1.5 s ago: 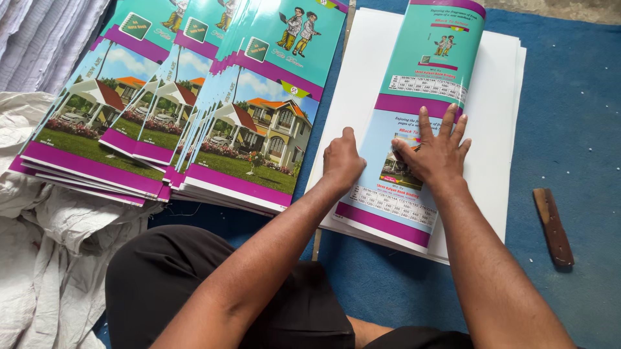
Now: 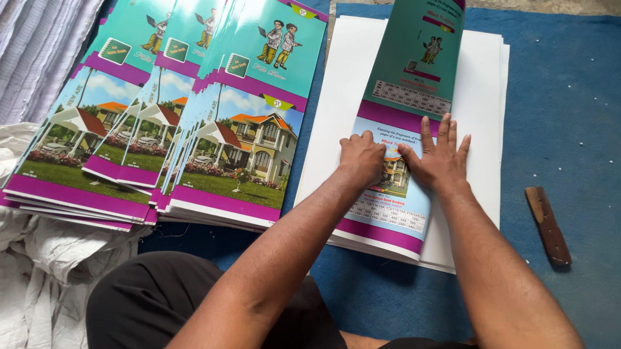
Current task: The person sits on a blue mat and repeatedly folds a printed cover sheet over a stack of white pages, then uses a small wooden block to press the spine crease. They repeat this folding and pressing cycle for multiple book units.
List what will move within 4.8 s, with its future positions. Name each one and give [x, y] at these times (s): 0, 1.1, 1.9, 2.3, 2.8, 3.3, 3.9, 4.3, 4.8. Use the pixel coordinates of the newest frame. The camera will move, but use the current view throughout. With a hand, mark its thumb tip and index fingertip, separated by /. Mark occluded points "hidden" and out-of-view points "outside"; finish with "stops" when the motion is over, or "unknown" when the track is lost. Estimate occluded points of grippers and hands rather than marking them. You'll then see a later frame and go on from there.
dark wooden block: [548, 227] [548, 227] [509, 172] [425, 169] [431, 120] [437, 83] [448, 44] [446, 39] [440, 74]
left hand: [378, 169]/[379, 154] [371, 188]/[378, 151] [369, 192]/[376, 154] [367, 187]/[375, 152] [371, 167]/[376, 147] [371, 170]/[375, 147] [366, 173]/[372, 145] [365, 167]/[370, 142] [368, 175]/[374, 143]
right hand: [399, 147]/[425, 119] [509, 180]/[519, 169] [505, 183]/[503, 173] [437, 179]/[416, 158] [443, 136]/[429, 118] [451, 100]/[439, 78] [455, 65]/[457, 41] [450, 58]/[452, 36] [450, 91]/[443, 68]

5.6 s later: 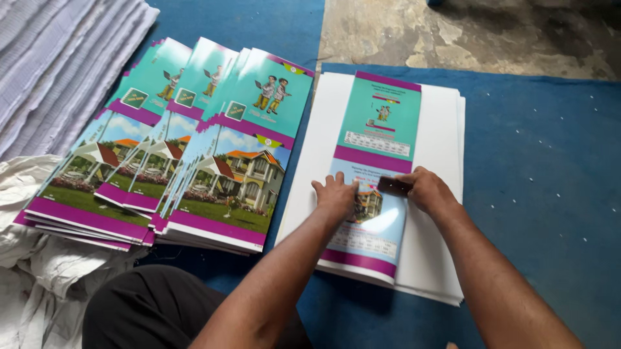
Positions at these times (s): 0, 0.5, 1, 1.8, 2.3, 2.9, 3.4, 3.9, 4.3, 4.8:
dark wooden block: [396, 187] [390, 244] [396, 279] [453, 277] [507, 264] stops
printed cover sheet with white back: [373, 163] [372, 166] [373, 169] [380, 172] [374, 173] [366, 166] [324, 147] [268, 148] [249, 160] [241, 158]
left hand: [350, 218]/[357, 182] [350, 221]/[356, 182] [347, 214]/[354, 182] [400, 236]/[381, 201] [396, 240]/[379, 196] [370, 208]/[367, 210] [308, 163]/[303, 172] [225, 168]/[229, 169] [204, 189]/[197, 177] [242, 184]/[239, 168]
right hand: [413, 192]/[396, 177] [394, 231]/[387, 229] [409, 265]/[390, 258] [444, 265]/[432, 248] [498, 253]/[501, 241] [449, 235]/[471, 236] [440, 242]/[466, 240] [434, 240]/[465, 238] [424, 243]/[470, 237] [438, 235]/[472, 230]

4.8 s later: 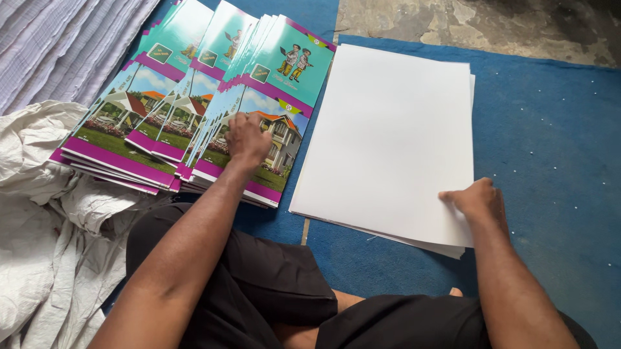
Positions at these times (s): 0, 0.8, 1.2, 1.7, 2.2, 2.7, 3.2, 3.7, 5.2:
printed cover sheet with white back: [391, 141] [407, 137] [405, 141] [416, 120] [401, 116] [399, 120] [398, 124] [398, 127] [392, 123]
left hand: [263, 136]/[260, 120] [328, 161]/[323, 152] [341, 166]/[334, 152] [345, 168]/[342, 157] [360, 152]/[357, 157] [359, 156]/[342, 150] [343, 159]/[338, 151] [341, 158]/[340, 153] [371, 167]/[380, 140]
right hand: [441, 195]/[472, 193] [477, 179]/[491, 160] [468, 141]/[476, 136] [394, 156]/[397, 134] [375, 148]/[374, 134] [392, 136]/[408, 114] [387, 142]/[402, 122] stops

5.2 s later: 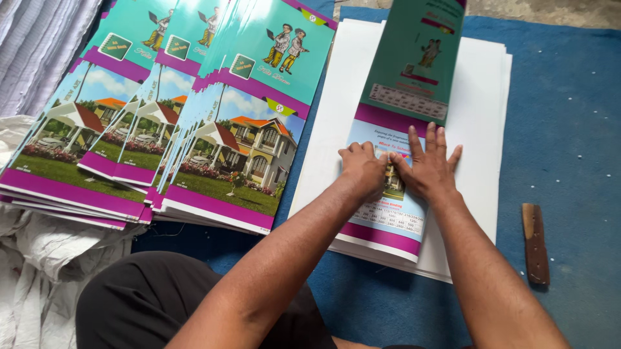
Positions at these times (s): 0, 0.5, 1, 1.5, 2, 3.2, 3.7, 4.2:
dark wooden block: [535, 244] [532, 243] [530, 243] [474, 170] [420, 169] [447, 59] [449, 46] [436, 72]
left hand: [373, 186]/[383, 153] [375, 209]/[380, 154] [376, 212]/[380, 156] [374, 213]/[378, 155] [372, 212]/[378, 155] [369, 204]/[375, 155] [364, 197]/[371, 153] [364, 205]/[371, 155]
right hand: [390, 156]/[411, 129] [453, 169]/[462, 152] [517, 244]/[536, 239] [474, 179]/[469, 164] [430, 179]/[415, 159] [450, 78]/[454, 58] [450, 63]/[458, 44] [438, 89]/[437, 69]

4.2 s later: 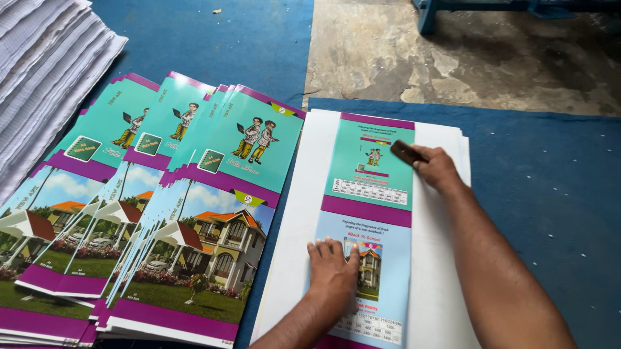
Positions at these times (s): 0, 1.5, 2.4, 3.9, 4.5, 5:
dark wooden block: [409, 154] [402, 338] outside outside stops
printed cover sheet with white back: [367, 214] [375, 227] [383, 238] [319, 242] [233, 214] [232, 221]
left hand: [347, 304]/[352, 244] [362, 303]/[361, 236] [426, 332]/[389, 265] [285, 255]/[276, 261] [168, 244]/[164, 233] [180, 255]/[167, 233]
right hand: [415, 165]/[412, 146] [413, 325]/[393, 309] outside/[492, 335] [473, 319]/[494, 306] [469, 317]/[489, 302] [456, 315]/[489, 305]

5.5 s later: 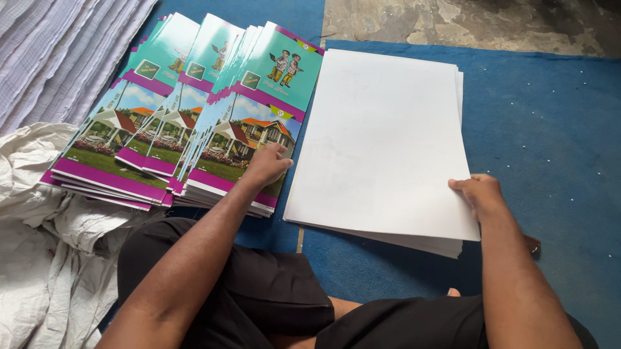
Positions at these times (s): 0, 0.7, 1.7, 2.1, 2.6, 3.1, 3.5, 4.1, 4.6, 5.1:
printed cover sheet with white back: [386, 141] [397, 144] [392, 120] [385, 122] [384, 130] [385, 133] [383, 135] [382, 134] [380, 135] [372, 132]
left hand: [290, 162]/[283, 150] [319, 173]/[311, 155] [340, 160]/[338, 161] [351, 160]/[344, 165] [345, 170]/[328, 157] [332, 163]/[327, 155] [333, 164]/[329, 155] [344, 165]/[346, 162] [351, 193]/[358, 159] [347, 190]/[366, 150]
right hand: [450, 183]/[458, 182] [469, 175]/[482, 159] [372, 161]/[367, 139] [361, 155]/[361, 138] [369, 150]/[390, 122] [365, 153]/[385, 125] [363, 155]/[382, 129] [362, 154]/[379, 132] [363, 162]/[378, 138] [444, 197]/[441, 179]

